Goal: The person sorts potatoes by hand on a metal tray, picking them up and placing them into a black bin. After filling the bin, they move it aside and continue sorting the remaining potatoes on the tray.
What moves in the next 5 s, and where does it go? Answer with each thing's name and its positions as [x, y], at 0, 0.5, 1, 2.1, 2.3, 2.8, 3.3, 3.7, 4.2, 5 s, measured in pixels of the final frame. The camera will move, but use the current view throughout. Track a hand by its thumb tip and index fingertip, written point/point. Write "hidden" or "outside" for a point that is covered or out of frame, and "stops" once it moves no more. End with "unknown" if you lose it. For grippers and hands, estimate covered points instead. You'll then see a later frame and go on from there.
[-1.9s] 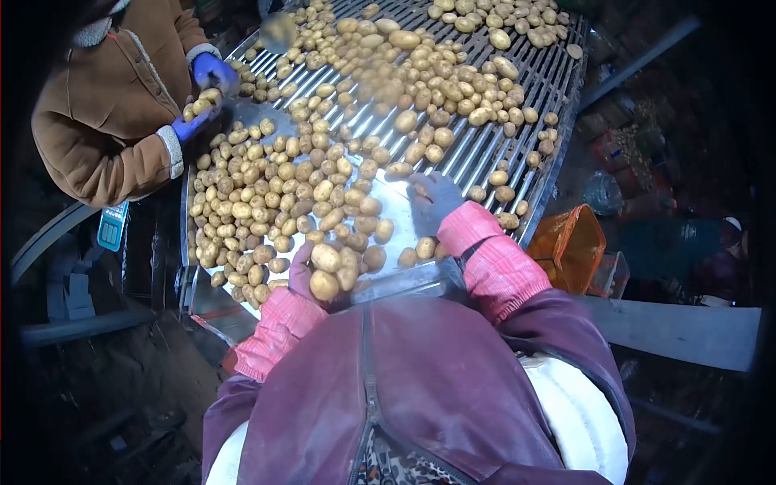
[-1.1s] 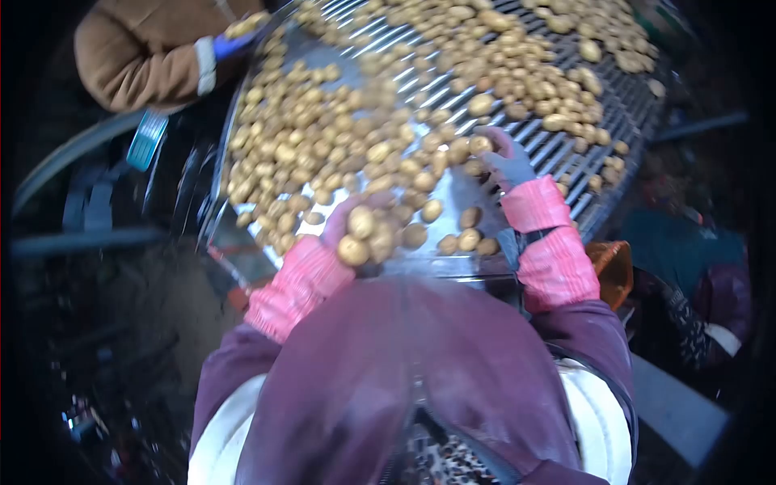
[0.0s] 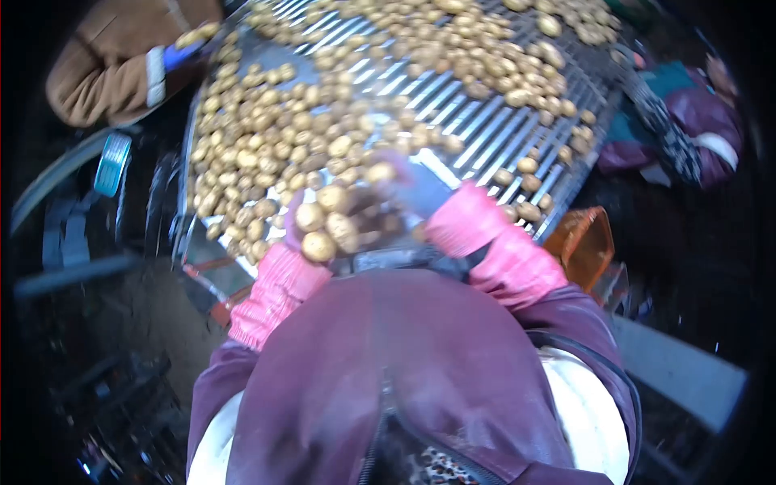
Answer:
handful of yellow potatoes: [330, 222] [313, 234] [291, 243] [304, 250] [298, 252] [327, 260] [431, 296] [483, 333] [506, 388] [506, 388]
knobbly potato: hidden hidden hidden hidden [457, 228] [487, 289] [516, 371] [518, 410] [506, 430] [502, 355]
left hand: [313, 175]/[361, 184] [296, 203]/[337, 194] [273, 213]/[308, 201] [278, 228]/[303, 219] [281, 225]/[306, 215] [374, 285]/[378, 254] [465, 310]/[482, 334] [525, 341]/[529, 361] [516, 385]/[506, 381] [422, 320]/[424, 315]
right hand: [376, 187]/[370, 164] [516, 179]/[527, 150] [520, 194]/[525, 168] [447, 185]/[438, 171] [468, 212]/[450, 201] [502, 293]/[496, 261] [526, 360]/[518, 353] [530, 404]/[523, 396] [511, 426]/[515, 420] [510, 349]/[506, 340]

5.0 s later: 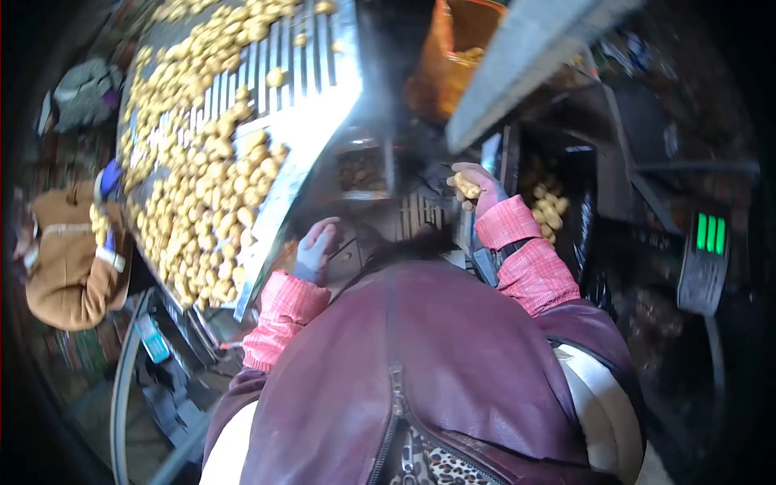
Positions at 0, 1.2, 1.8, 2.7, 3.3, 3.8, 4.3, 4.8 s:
knobbly potato: [466, 186] [323, 96] stops
left hand: [329, 227]/[337, 221] [205, 267]/[188, 265] [234, 262]/[212, 246] [228, 248]/[212, 236] [242, 235]/[229, 217] [201, 262]/[210, 248] [203, 268]/[212, 255] [203, 285]/[206, 271]
right hand: [465, 171]/[456, 168] [272, 161]/[263, 136] [272, 157]/[265, 140] [228, 153]/[231, 154] [270, 136]/[282, 134] [232, 163]/[234, 154] [238, 186]/[227, 175] [256, 167]/[245, 152]

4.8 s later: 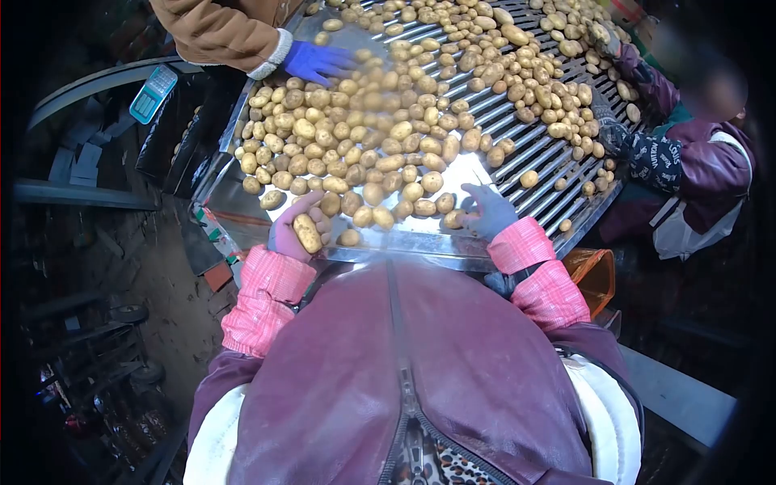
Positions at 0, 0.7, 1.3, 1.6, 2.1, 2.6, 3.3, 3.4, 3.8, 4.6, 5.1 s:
oblong potato: [308, 233] [316, 235] [412, 189] [476, 197] hidden hidden hidden hidden hidden hidden hidden
left hand: [305, 203]/[320, 195] [315, 202]/[330, 196] [364, 177]/[386, 169] [354, 219]/[347, 182] [337, 227]/[325, 199] [353, 230]/[346, 195] [364, 233]/[353, 192] [368, 229]/[357, 183] [321, 214]/[305, 188] [330, 198]/[328, 163] [339, 164]/[329, 132]
right hand: [461, 215]/[465, 189] [437, 185]/[434, 173] [414, 173]/[400, 165] [466, 175]/[467, 181] [486, 146]/[483, 136] [490, 163]/[496, 152] [487, 294]/[483, 284] [493, 277]/[489, 268] [482, 227]/[486, 215] [488, 227]/[491, 218] [488, 227]/[491, 219]

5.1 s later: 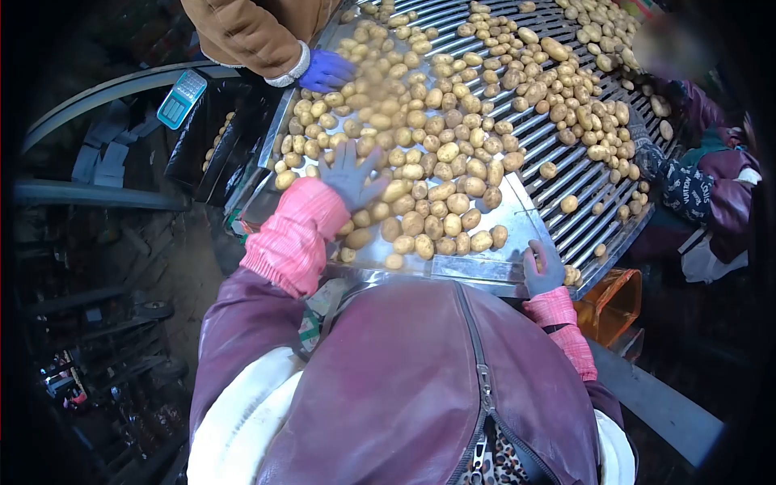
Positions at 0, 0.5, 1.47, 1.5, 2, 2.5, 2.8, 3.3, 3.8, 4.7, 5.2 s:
handful of yellow potatoes: hidden hidden hidden hidden hidden hidden hidden hidden hidden [387, 198] [377, 231]
left hand: [385, 185]/[374, 150] [411, 259]/[419, 224] [430, 246]/[434, 214] [426, 245]/[429, 213] [395, 199]/[398, 171] [371, 218]/[356, 185] [376, 196]/[361, 161] [379, 190]/[374, 174] [310, 112]/[304, 101] [370, 178]/[397, 179] [344, 201]/[395, 197]
right hand: [530, 253]/[533, 245] [528, 253]/[530, 245] [528, 252]/[531, 245] [528, 252]/[531, 246] [524, 249]/[527, 238] [472, 194]/[463, 170] [456, 218]/[442, 198] [391, 130]/[376, 118] [403, 148]/[400, 131] [426, 180]/[419, 162] [399, 137]/[395, 117]

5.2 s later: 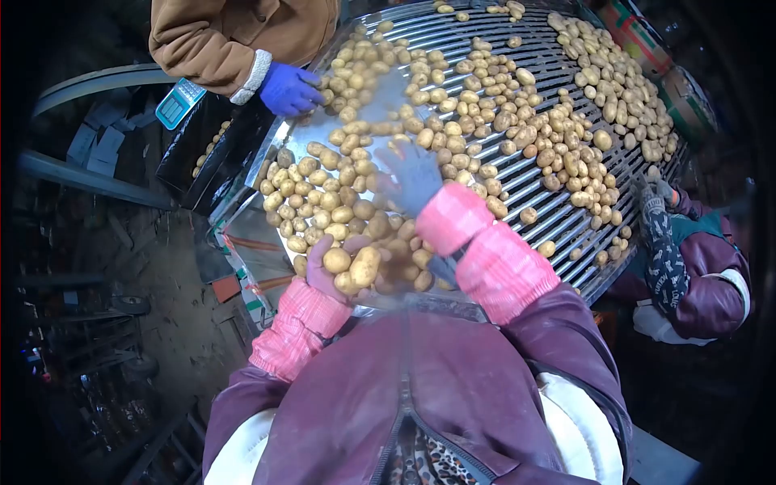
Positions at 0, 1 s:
handful of yellow potatoes: [352, 268] [378, 248]
left hand: [323, 235]/[372, 237] [346, 212]/[387, 212]
right hand: [383, 176]/[381, 155] [442, 149]/[448, 141]

